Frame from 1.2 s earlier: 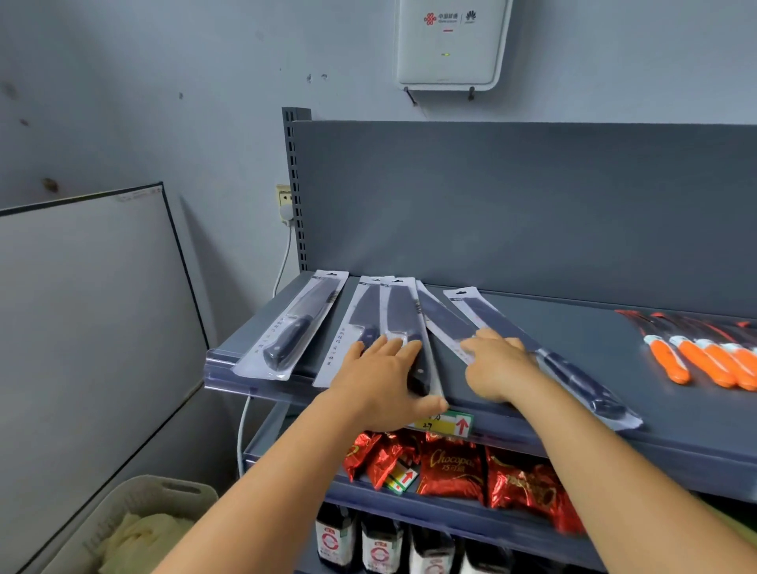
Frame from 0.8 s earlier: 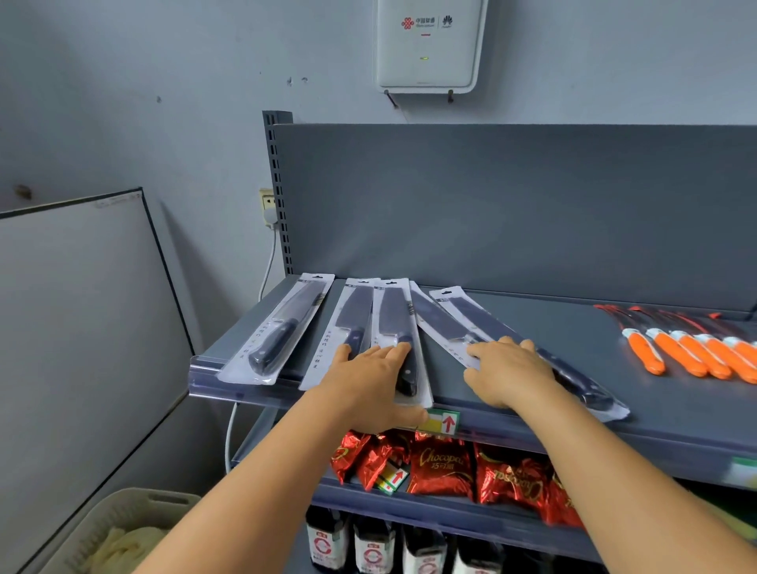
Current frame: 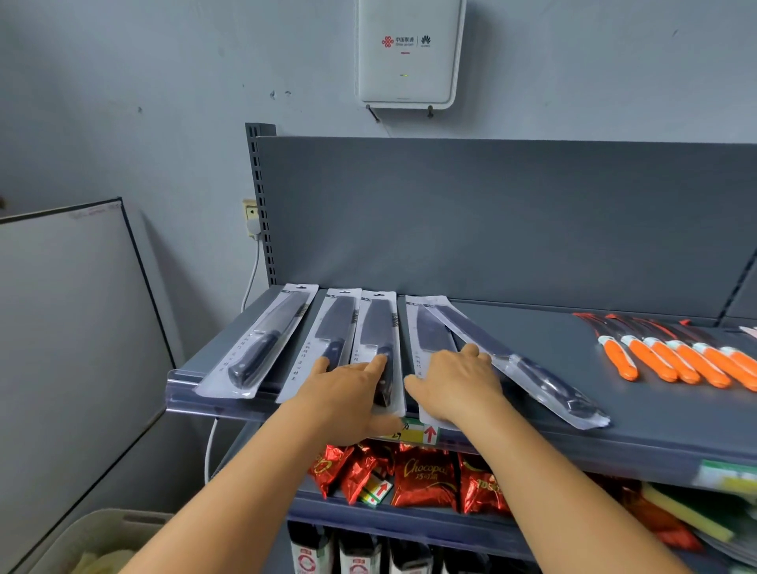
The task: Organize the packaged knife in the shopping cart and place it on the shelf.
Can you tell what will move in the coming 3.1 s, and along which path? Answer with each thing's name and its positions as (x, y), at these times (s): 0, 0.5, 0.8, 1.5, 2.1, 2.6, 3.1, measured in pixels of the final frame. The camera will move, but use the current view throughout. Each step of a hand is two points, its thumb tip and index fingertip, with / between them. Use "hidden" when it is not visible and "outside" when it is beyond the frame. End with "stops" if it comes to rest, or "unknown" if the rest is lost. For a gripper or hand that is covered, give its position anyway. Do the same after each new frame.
packaged black-handled knife: (435, 349) (432, 351) (438, 351) (444, 352) (443, 354) (447, 359) (447, 359)
left hand: (407, 418)/(390, 345) (404, 420)/(392, 345) (477, 427)/(459, 352) (478, 431)/(468, 363) (486, 427)/(471, 364) (434, 434)/(414, 353) (425, 431)/(414, 360)
right hand: (410, 373)/(440, 367) (411, 362)/(435, 352) (521, 385)/(502, 351) (484, 378)/(507, 362) (497, 382)/(499, 372) (485, 381)/(480, 374) (486, 381)/(482, 382)

